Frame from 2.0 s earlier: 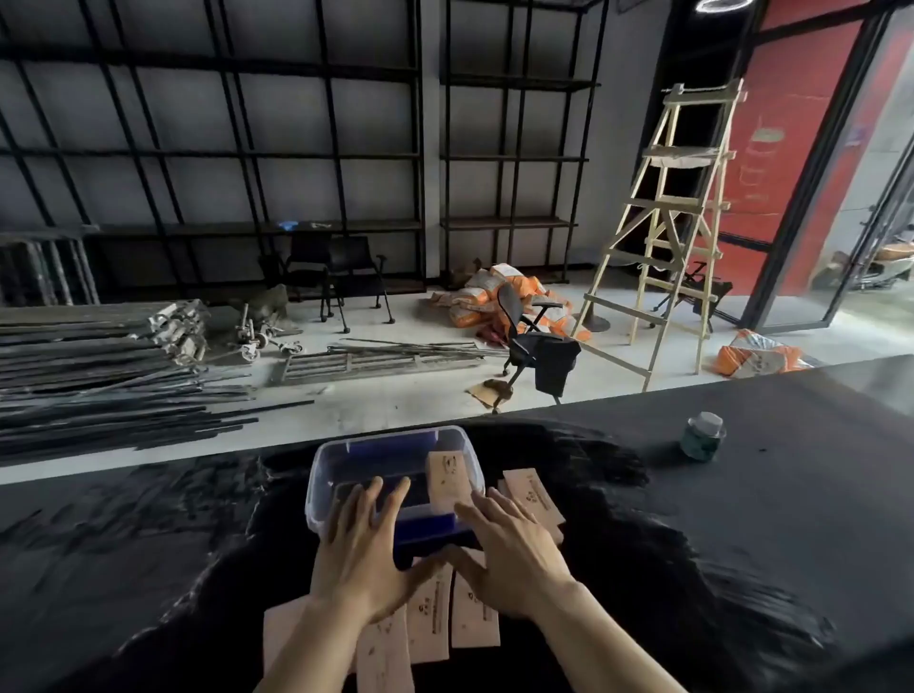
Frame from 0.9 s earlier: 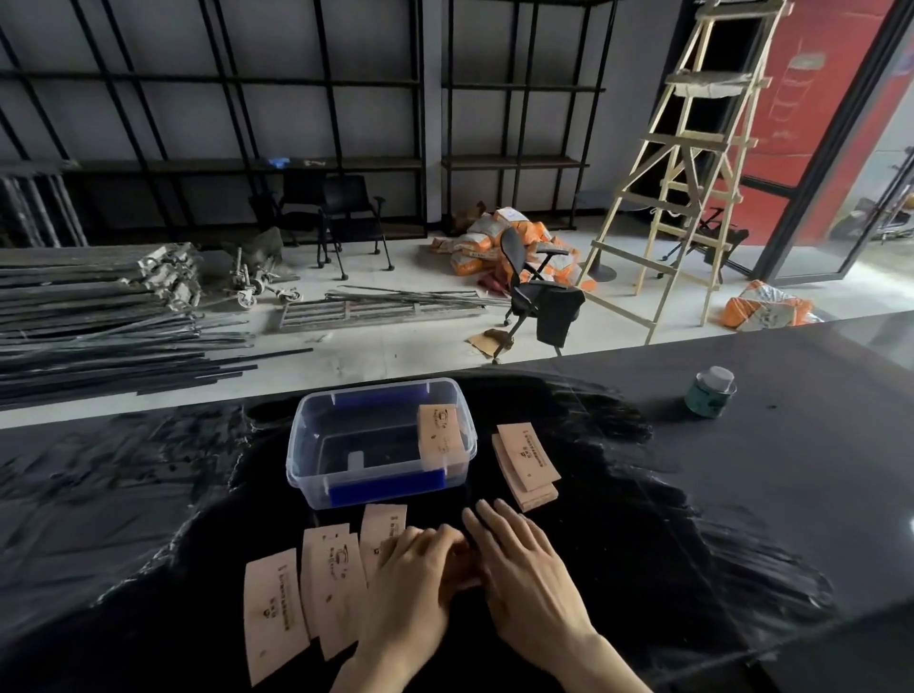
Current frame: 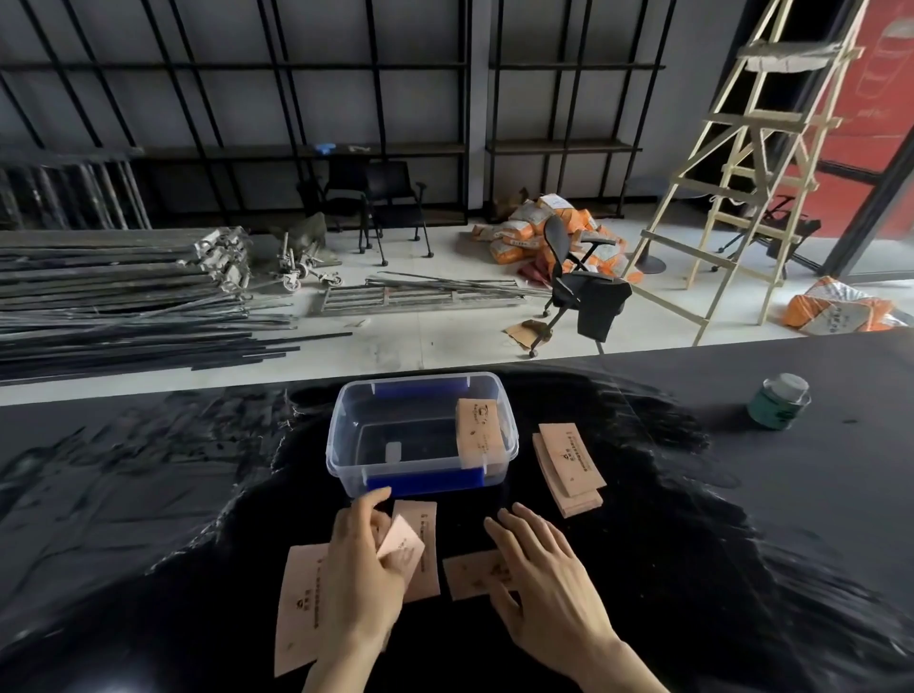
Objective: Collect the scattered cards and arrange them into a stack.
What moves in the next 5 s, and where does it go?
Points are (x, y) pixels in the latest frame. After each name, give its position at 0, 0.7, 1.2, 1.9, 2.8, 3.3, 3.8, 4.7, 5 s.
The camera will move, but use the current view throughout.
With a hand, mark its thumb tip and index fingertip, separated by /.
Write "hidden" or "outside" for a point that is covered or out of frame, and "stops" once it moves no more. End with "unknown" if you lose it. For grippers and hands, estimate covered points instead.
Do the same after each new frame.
brown printed card stack: (481, 574) (462, 562) (468, 560) (464, 548) (447, 551) (437, 552) (436, 554) (455, 536) (548, 471)
brown printed card: (299, 607) (299, 607) (299, 607) (299, 607) (299, 607) (332, 552) hidden hidden hidden
brown printed card: (420, 550) (420, 550) (431, 522) hidden hidden hidden hidden hidden hidden
left hand: (399, 560)/(390, 490) (416, 534)/(392, 514) (425, 560)/(425, 488) (432, 509)/(443, 493) (456, 514)/(460, 498) (355, 565)/(327, 507) (415, 524)/(418, 514) (449, 548)/(457, 509) (529, 518)/(520, 487)
right hand: (486, 577)/(486, 518) (484, 576)/(493, 550) (492, 574)/(503, 551) (480, 566)/(485, 520) (460, 564)/(470, 494) (455, 569)/(463, 524) (445, 571)/(456, 512) (451, 563)/(462, 499) (548, 503)/(569, 465)

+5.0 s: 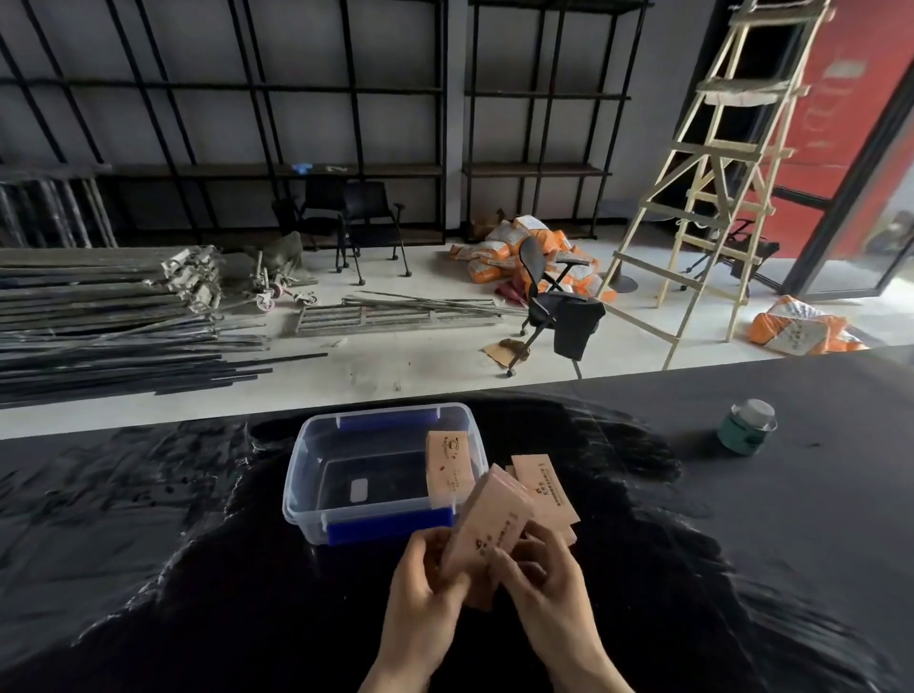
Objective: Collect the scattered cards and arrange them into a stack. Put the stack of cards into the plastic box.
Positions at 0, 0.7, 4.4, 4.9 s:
brown printed card stack: (487, 529) (522, 484) (365, 600) (362, 607)
small pile of brown cards: (547, 494) (524, 555) hidden hidden
left hand: (469, 581)/(459, 546) (517, 495)/(503, 495) (359, 637)/(355, 577) (343, 657)/(365, 579)
right hand: (489, 563)/(512, 518) (538, 492)/(528, 487) (453, 510)/(419, 521) (410, 540)/(385, 579)

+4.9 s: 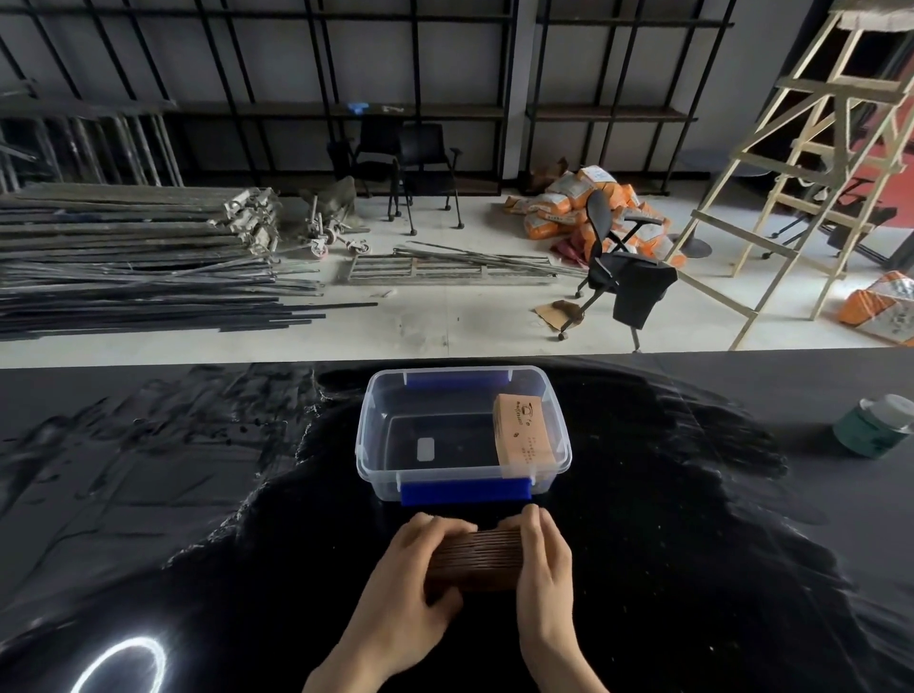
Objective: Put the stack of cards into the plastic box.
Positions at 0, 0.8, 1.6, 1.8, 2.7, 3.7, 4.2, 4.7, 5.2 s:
brown printed card stack: (476, 557) (470, 549) (466, 551) (466, 553) (463, 476) (414, 430) (463, 449) (465, 475) (469, 479)
clear plastic box with blue latches: (463, 434) (463, 434) (463, 434) (463, 434) (463, 434) (463, 443) (445, 475) stops
left hand: (456, 601)/(478, 531) (412, 504)/(439, 499) (414, 515)/(441, 514) (480, 545)/(474, 506) (475, 489)/(467, 471) (421, 413)/(401, 415) (470, 437)/(439, 439) (476, 462)/(424, 450) (468, 449)/(436, 452)
right hand: (526, 500)/(497, 533) (521, 500)/(496, 528) (515, 505)/(496, 532) (516, 505)/(497, 532) (482, 488)/(480, 455) (436, 526)/(445, 469) (581, 450)/(604, 410) (569, 479)/(588, 436) (565, 479)/(587, 436)

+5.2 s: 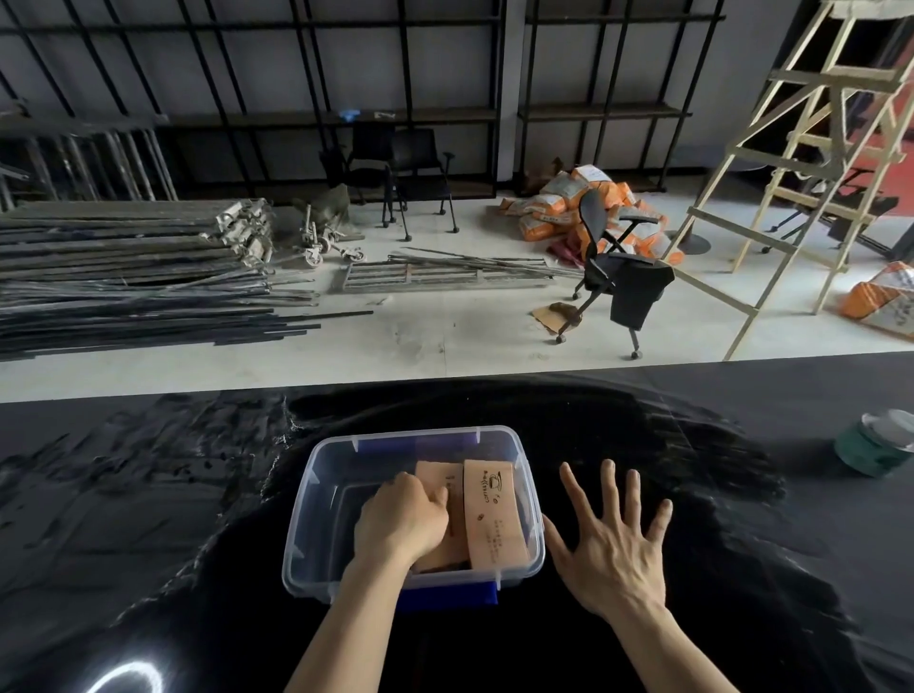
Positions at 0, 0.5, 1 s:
left hand: (440, 484)/(409, 485) (449, 503)/(429, 499) (450, 500)/(434, 499)

